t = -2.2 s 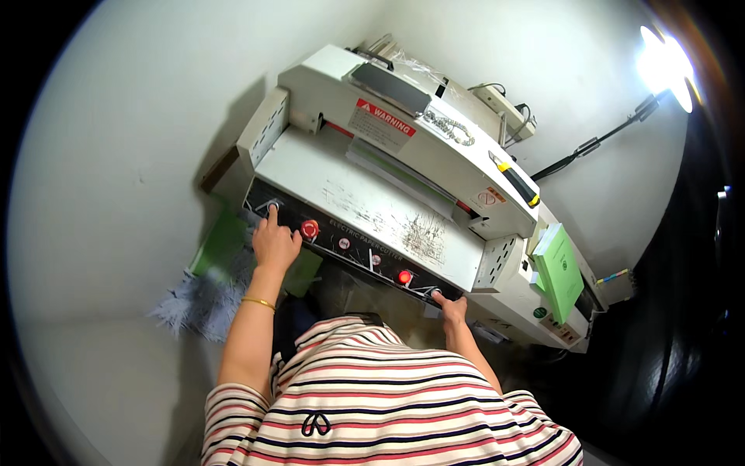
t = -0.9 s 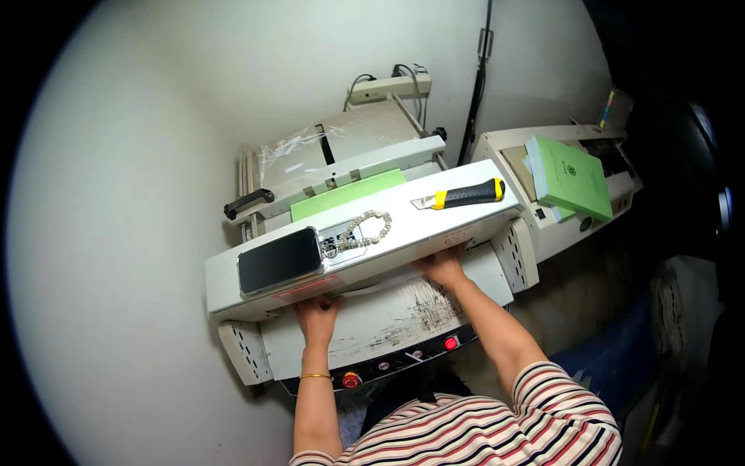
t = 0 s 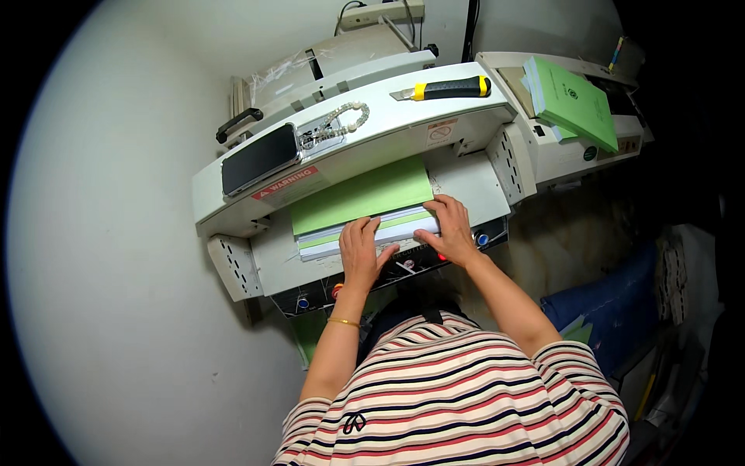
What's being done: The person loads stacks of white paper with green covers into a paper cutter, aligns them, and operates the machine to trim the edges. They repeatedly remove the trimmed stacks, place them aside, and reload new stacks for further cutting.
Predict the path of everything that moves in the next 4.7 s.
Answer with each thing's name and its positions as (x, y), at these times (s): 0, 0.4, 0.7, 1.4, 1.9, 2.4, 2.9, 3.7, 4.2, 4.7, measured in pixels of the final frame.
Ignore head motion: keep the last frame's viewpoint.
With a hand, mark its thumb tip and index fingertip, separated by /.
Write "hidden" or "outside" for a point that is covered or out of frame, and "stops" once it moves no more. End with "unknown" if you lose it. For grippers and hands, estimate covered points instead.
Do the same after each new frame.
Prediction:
stack of white paper sheets: (378, 236) (383, 228) (367, 222) (367, 222) (367, 222) (367, 222) (367, 222) (367, 222) (367, 222) (367, 229)
bunch of green and white paper strips: (372, 225) (377, 223) (373, 230) (371, 234) (362, 238) (363, 237) (361, 242) (366, 252) (274, 346) hidden
left hand: (395, 248)/(375, 220) (397, 234)/(377, 207) (391, 243)/(382, 221) (388, 243)/(384, 227) (388, 246)/(385, 230) (387, 242)/(388, 227) (395, 254)/(392, 234) (397, 250)/(403, 243) (285, 349)/(267, 334) (417, 237)/(390, 204)
right hand: (420, 233)/(429, 204) (415, 222)/(421, 193) (421, 238)/(423, 213) (425, 203)/(426, 203) (418, 231)/(416, 216) (423, 227)/(422, 219) (423, 243)/(423, 235) (429, 261)/(425, 244) (439, 155)/(433, 156) (419, 164)/(421, 160)

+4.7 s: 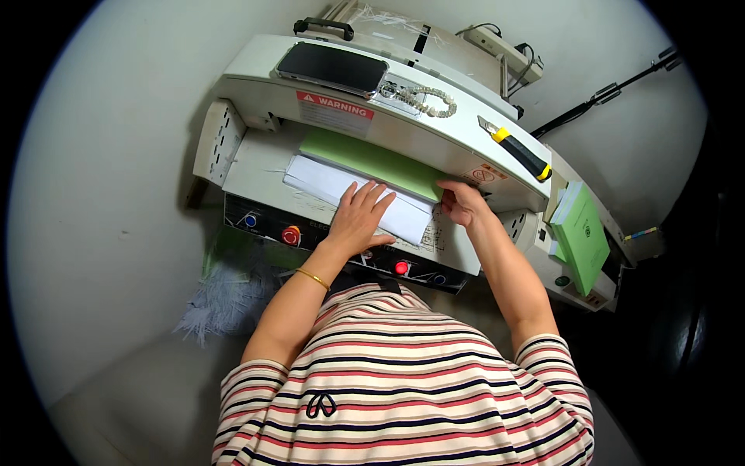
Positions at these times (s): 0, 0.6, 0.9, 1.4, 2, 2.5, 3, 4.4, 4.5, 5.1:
green-covered book: (372, 163) (366, 161) (360, 163) (359, 159) (356, 165) (416, 244) (460, 432) outside outside outside
stack of white paper sheets: (357, 199) (353, 200) (350, 200) (351, 198) (322, 180) (286, 167) (355, 177) (368, 180) stops
left hand: (391, 237)/(393, 194) (390, 239)/(388, 203) (386, 239)/(385, 207) (388, 237)/(387, 206) (385, 238)/(386, 206) (375, 219)/(381, 196) (373, 189)/(381, 163) (440, 383)/(468, 379) (443, 398)/(475, 396) (506, 416)/(508, 402)
right hand: (437, 182)/(440, 180) (432, 178)/(434, 184) (428, 180)/(427, 184) (432, 166)/(422, 168) (390, 189)/(382, 191) (400, 294)/(396, 261) (422, 432)/(425, 417) (453, 462)/(450, 457) (455, 460)/(453, 454) (466, 460)/(459, 441)

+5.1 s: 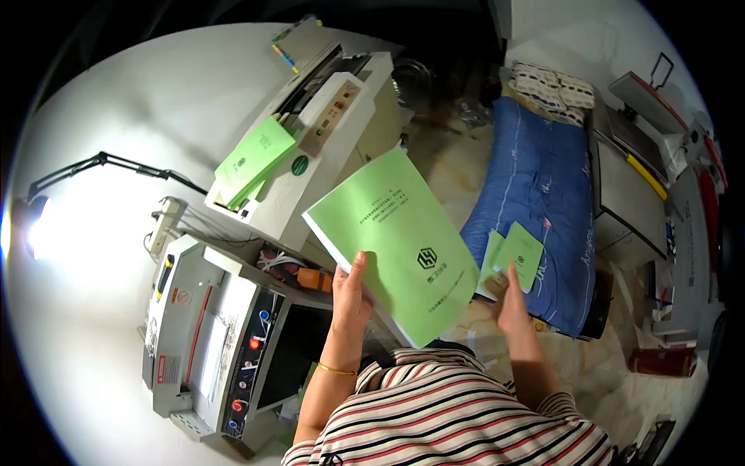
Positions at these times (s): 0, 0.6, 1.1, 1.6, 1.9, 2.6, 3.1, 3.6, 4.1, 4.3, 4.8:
green-covered book: (396, 245) (462, 285) (548, 268) (511, 269) hidden hidden hidden hidden hidden hidden hidden
green-covered book: (253, 158) (253, 158) (253, 158) (253, 158) (253, 158) (256, 158) (245, 170) (205, 200) (171, 281) (196, 330) (216, 367)
left hand: (362, 253)/(363, 244) (368, 288)/(377, 287) (338, 317)/(342, 315) (280, 334)/(282, 329) (247, 343)/(249, 335) (249, 267)/(246, 259) (261, 192)/(260, 179) (184, 222)/(180, 218) (168, 371)/(166, 365) (226, 378)/(208, 372) (225, 359)/(211, 354)
right hand: (508, 264)/(487, 270) (469, 302)/(472, 295) (562, 300)/(559, 297) (391, 244)/(393, 245) (309, 164)/(313, 166) (294, 146)/(302, 147) (296, 176)/(297, 171) (280, 181)/(270, 175) (192, 255)/(186, 276) (225, 291)/(225, 308) (245, 326)/(246, 333)

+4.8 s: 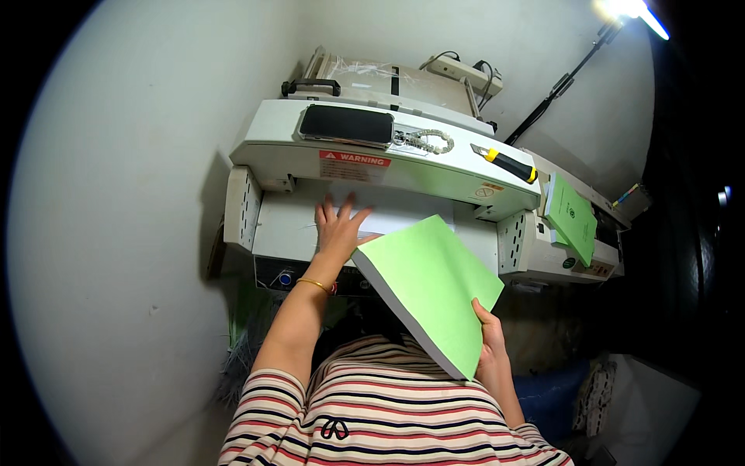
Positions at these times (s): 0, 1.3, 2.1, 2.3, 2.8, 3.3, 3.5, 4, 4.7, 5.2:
green-covered book: (431, 291) (431, 125) (422, 116) (420, 115) (411, 121) (413, 124) (407, 124) (432, 115) (429, 116) (419, 109)
stack of white paper sheets: (384, 214) (394, 217) (395, 218) (386, 215) (386, 221) (390, 221) (392, 227) hidden hidden (393, 206)
left hand: (374, 235)/(371, 209) (383, 225)/(383, 201) (371, 221)/(366, 209) (365, 212)/(356, 203) (315, 192)/(319, 189) (338, 196)/(334, 191) (335, 209)/(328, 197) (396, 232)/(390, 219) (395, 235)/(391, 223) (411, 223)/(400, 200)
right hand: (476, 299)/(459, 294) (407, 199)/(402, 194) (386, 202)/(382, 190) (403, 206)/(401, 196) (443, 213)/(442, 209) (448, 223)/(451, 214) (532, 202)/(521, 200) (458, 148)/(457, 154) (464, 146)/(463, 150) (500, 147)/(495, 153)

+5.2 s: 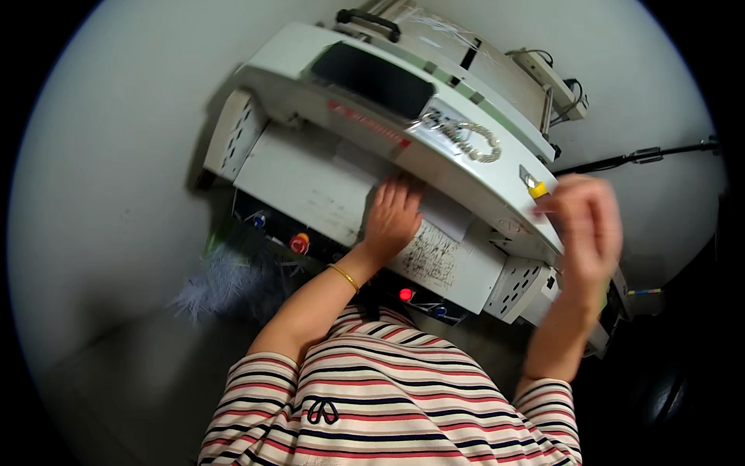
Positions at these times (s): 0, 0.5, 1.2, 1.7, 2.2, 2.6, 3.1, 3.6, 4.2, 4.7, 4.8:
green-covered book: (471, 98) (471, 98) (464, 100) (461, 100) (462, 113) (456, 114) (449, 111) (454, 102) stops
stack of white paper sheets: (405, 190) (390, 192) (409, 171) (409, 202) (399, 200) (396, 201) (397, 195) (404, 193) (409, 186) stops
left hand: (418, 215)/(417, 186) (384, 258)/(384, 232) (409, 229)/(401, 198) (366, 159)/(349, 138) (332, 139)/(337, 137) (340, 151)/(338, 144) (341, 146)/(343, 140) (347, 150)/(347, 131) (280, 241)/(266, 217) (274, 241)/(268, 220) (273, 240)/(269, 219)
right hand: (554, 202)/(543, 206) (324, 264)/(302, 245) (455, 215)/(475, 196) (463, 215)/(485, 211) (456, 218)/(469, 211) (454, 217)/(468, 213) (454, 218)/(472, 214) (462, 213)/(480, 204) (457, 304)/(475, 305) (453, 303)/(478, 297) (454, 304)/(477, 297)

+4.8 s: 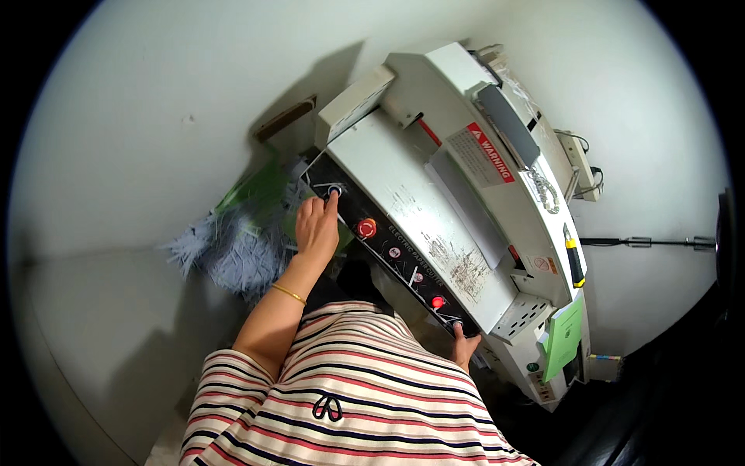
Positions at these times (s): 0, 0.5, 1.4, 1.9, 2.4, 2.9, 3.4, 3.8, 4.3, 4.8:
green-covered book: (512, 157) (512, 157) (512, 157) (512, 157) (512, 157) (512, 157) (512, 157) (512, 157) (520, 167) (461, 211)
stack of white paper sheets: (467, 210) (467, 210) (467, 210) (467, 210) (467, 210) (467, 210) (467, 210) (462, 211) (447, 218) (427, 240)
left hand: (330, 215)/(334, 194) (337, 219)/(338, 193) (341, 222)/(335, 193) (335, 220)/(332, 190) (333, 217)/(330, 187) (329, 215)/(326, 186) (323, 207)/(320, 182) (420, 187)/(422, 148) (411, 194)/(423, 148) (419, 235)/(439, 205)
right hand: (456, 324)/(474, 324) (459, 325)/(475, 324) (459, 326)/(474, 322) (457, 324)/(474, 324) (451, 321)/(473, 325) (444, 320)/(468, 329) (444, 319)/(468, 330) (470, 257)/(479, 263) (465, 254)/(474, 266) (485, 267)/(480, 266)

